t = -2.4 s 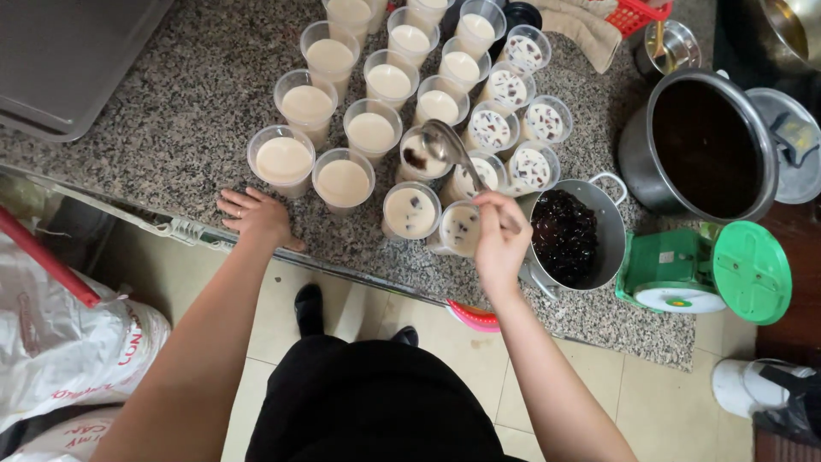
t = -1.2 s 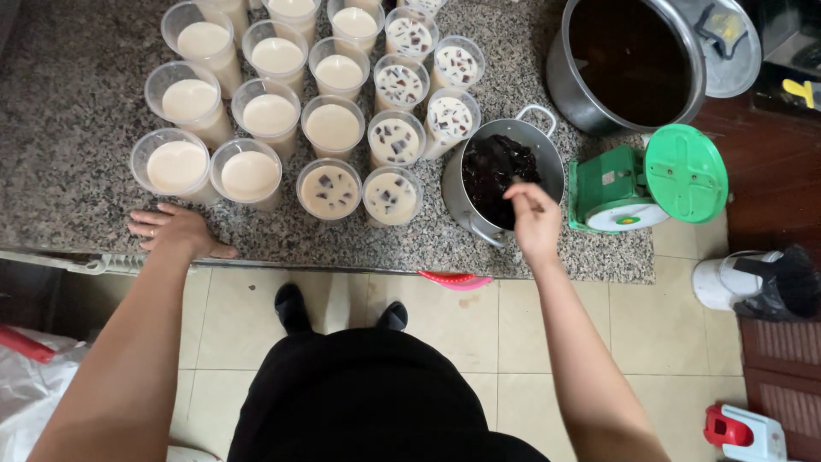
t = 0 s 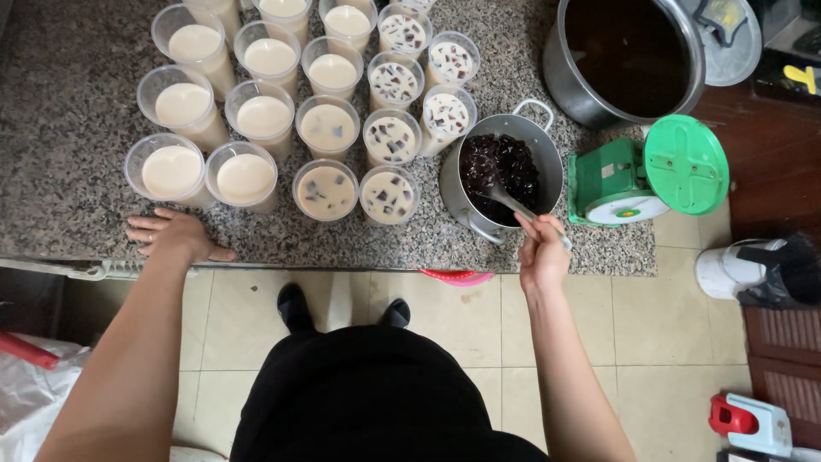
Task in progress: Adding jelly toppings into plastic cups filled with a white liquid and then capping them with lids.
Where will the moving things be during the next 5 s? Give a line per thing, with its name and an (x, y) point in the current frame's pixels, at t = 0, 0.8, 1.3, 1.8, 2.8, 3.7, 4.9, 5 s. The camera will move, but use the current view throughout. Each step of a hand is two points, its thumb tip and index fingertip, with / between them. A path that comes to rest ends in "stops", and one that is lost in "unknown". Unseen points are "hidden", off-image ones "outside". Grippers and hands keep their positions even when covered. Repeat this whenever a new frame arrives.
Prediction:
metal serving spoon: (520, 209) (518, 145) (372, 73) (388, 75) (520, 213) (514, 147) (378, 3) (423, 23)
left hand: (236, 256)/(153, 212) (244, 256)/(163, 211) (225, 241)/(162, 211) (182, 240)/(155, 214) (234, 257)/(153, 208) (244, 259)/(157, 210) (177, 230)/(153, 207) (176, 229)/(153, 208)
right hand: (541, 225)/(544, 216) (567, 172)/(583, 165) (414, 84)/(420, 75) (416, 109)/(403, 105) (546, 231)/(552, 226) (566, 175)/(580, 169) (402, 40)/(391, 34) (456, 51)/(456, 44)

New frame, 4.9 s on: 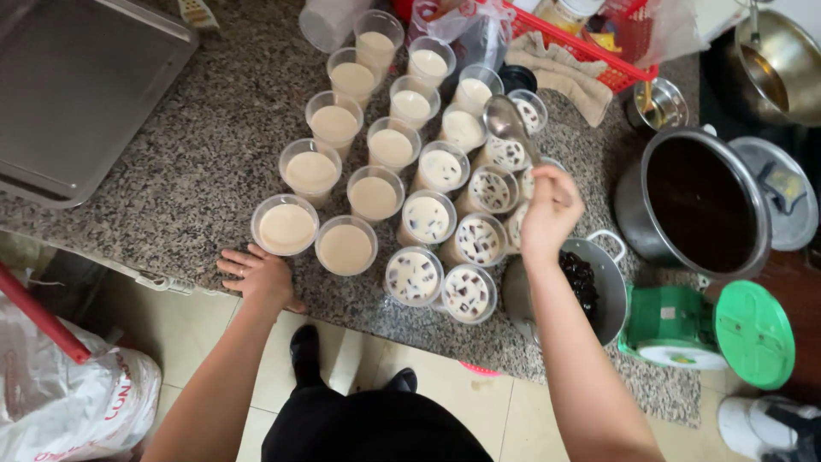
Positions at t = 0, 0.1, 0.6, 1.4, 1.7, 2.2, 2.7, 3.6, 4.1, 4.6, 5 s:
metal serving spoon: (526, 145) (559, 169) (609, 319) (588, 326) (622, 317) (557, 196) (523, 107) (635, 228) (613, 303) (616, 308) (603, 352)
left hand: (264, 272)/(248, 244) (264, 271)/(248, 245) (302, 305)/(245, 239) (294, 305)/(237, 238) (296, 305)/(242, 237) (259, 260)/(245, 243) (264, 264)/(247, 238) (264, 254)/(249, 241) (291, 302)/(238, 234) (290, 300)/(236, 233) (285, 299)/(227, 232)
right hand: (535, 177)/(531, 173) (582, 199)/(586, 196) (621, 338)/(626, 333) (622, 363)/(632, 361) (669, 364)/(682, 361) (610, 231)/(629, 222) (557, 126)/(572, 117) (644, 262)/(654, 259) (614, 327)/(607, 320) (617, 339)/(607, 337) (623, 360)/(605, 352)

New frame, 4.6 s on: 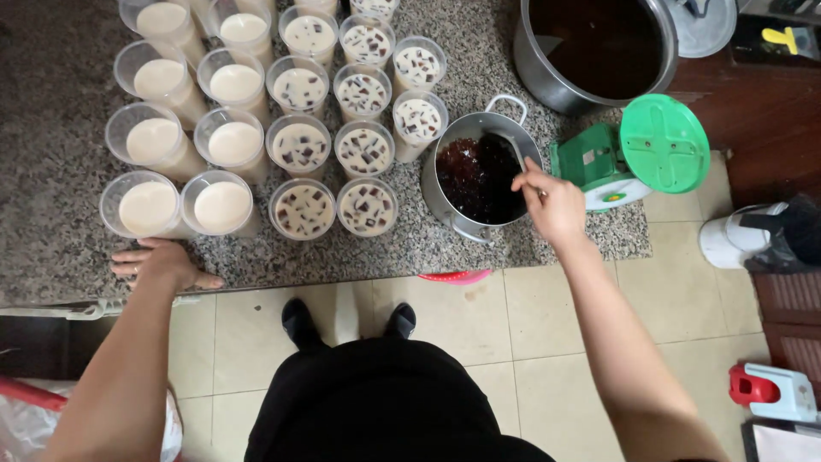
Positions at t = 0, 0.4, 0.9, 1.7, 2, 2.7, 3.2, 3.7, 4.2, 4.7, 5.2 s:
metal serving spoon: (520, 160) (516, 208) (491, 182) (528, 178) (499, 204) (517, 199) (511, 174) (301, 180) (220, 193) (415, 165) (535, 219)
left hand: (223, 282)/(137, 241) (219, 283)/(128, 243) (223, 282)/(133, 243) (224, 283)/(133, 243) (224, 284)/(134, 245) (225, 282)/(134, 242) (230, 282)/(140, 240) (149, 248)/(123, 246) (181, 258)/(136, 240) (143, 243)/(127, 241) (410, 251)/(403, 257)
right hand: (530, 190)/(519, 192) (535, 208)/(518, 207) (516, 194)/(509, 193) (544, 198)/(531, 196) (520, 209)/(519, 209) (556, 225)/(566, 221) (565, 203)/(580, 200) (363, 186)/(378, 180) (276, 220)/(256, 238) (466, 188)/(476, 180) (575, 246)/(567, 227)

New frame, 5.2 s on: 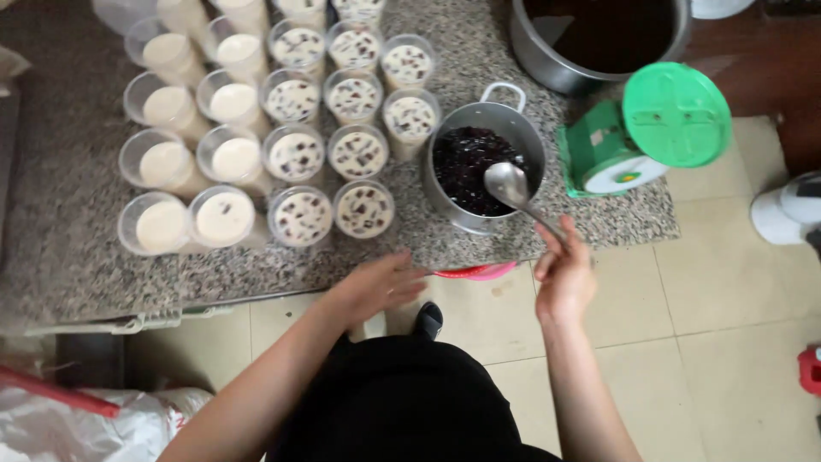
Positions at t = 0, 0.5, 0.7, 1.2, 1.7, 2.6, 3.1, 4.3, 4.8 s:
metal serving spoon: (531, 212) (529, 211) (574, 212) (478, 312) (260, 456) (103, 280) (166, 223) (58, 257) (57, 225)
small two-handled metal pot of dark jelly: (484, 162) (467, 161) (480, 178) (410, 310) (197, 455) (6, 298) (41, 240) outside (2, 191)
left hand: (405, 253)/(405, 259) (467, 210)/(465, 209) (474, 234)/(473, 232) (392, 384)/(408, 377) outside (37, 375)/(40, 373) (43, 316)/(44, 317) outside outside
right hand: (574, 237)/(567, 218) (564, 233)/(546, 218) (593, 241)/(585, 218) (515, 345)/(512, 331) outside/(278, 452) (165, 258)/(153, 255) (216, 229)/(211, 223) (86, 250)/(92, 249) (104, 236)/(105, 227)

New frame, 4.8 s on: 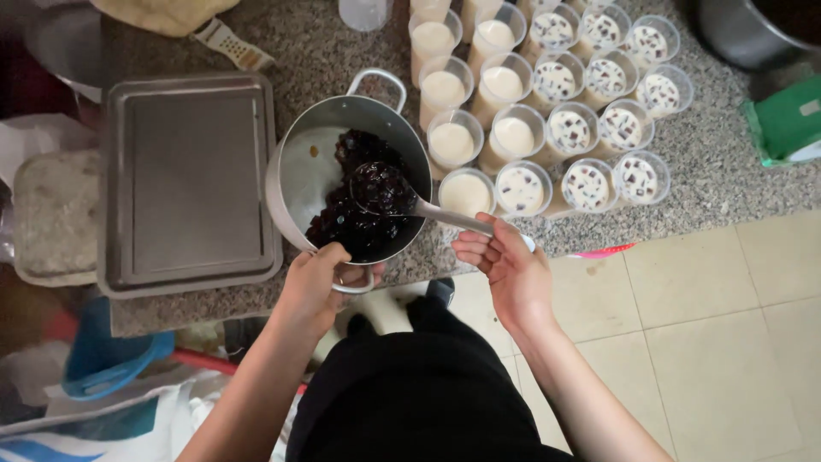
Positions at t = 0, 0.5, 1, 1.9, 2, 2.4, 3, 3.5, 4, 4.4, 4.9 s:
metal serving spoon: (434, 213) (520, 147) (507, 147) (419, 162) (421, 157) (443, 126) (495, 104) (464, 99) (428, 143) (430, 105) (486, 39)
small two-handled metal pot of dark jelly: (350, 180) (366, 166) (342, 167) (344, 119) (344, 116) (347, 103) (349, 95) (352, 98) (348, 93) (345, 77) (340, 55)
left hand: (349, 252)/(346, 251) (381, 233)/(380, 231) (360, 237)/(358, 235) (351, 198)/(333, 172) (351, 197)/(339, 177) (362, 173)/(355, 172) (366, 163)/(364, 168) (369, 162)/(363, 169) (366, 158)/(326, 157) (366, 142)/(354, 141) (367, 118)/(366, 127)
right hand: (501, 224)/(478, 215) (581, 158)/(559, 151) (548, 196)/(536, 179) (478, 164)/(459, 161) (484, 159)/(464, 155) (516, 134)/(491, 130) (543, 122)/(529, 119) (507, 127)/(493, 113) (483, 136)/(462, 136) (503, 105)/(480, 105) (543, 48)/(524, 48)

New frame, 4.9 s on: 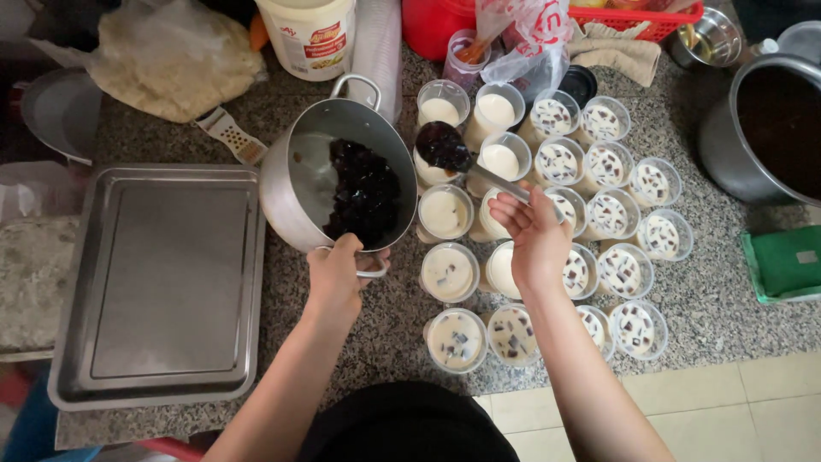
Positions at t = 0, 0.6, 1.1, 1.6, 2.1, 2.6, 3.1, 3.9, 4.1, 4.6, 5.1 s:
metal serving spoon: (485, 173) (493, 159) (410, 206) (408, 206) (456, 150) (488, 118) (461, 141) (476, 61) (460, 66) (447, 60) (485, 67)
small two-handled metal pot of dark jelly: (340, 176) (346, 175) (337, 177) (326, 170) (335, 154) (335, 159) (337, 153) (314, 176) (305, 178) stops
left hand: (361, 240)/(359, 243) (361, 238)/(360, 243) (354, 244)/(334, 241) (346, 241)/(333, 241) (355, 219)/(354, 222) (350, 219)/(354, 223) (355, 214)/(354, 220) (326, 242)/(344, 237) (319, 246)/(329, 239) stops
right hand: (541, 191)/(522, 185) (514, 207)/(508, 191) (444, 219)/(432, 214) (468, 205)/(448, 204) (522, 162)/(501, 157) (523, 134)/(510, 133) (507, 173)/(491, 161) (534, 40)/(512, 50) (518, 47)/(499, 58) (507, 43)/(490, 48) (569, 64)/(540, 67)

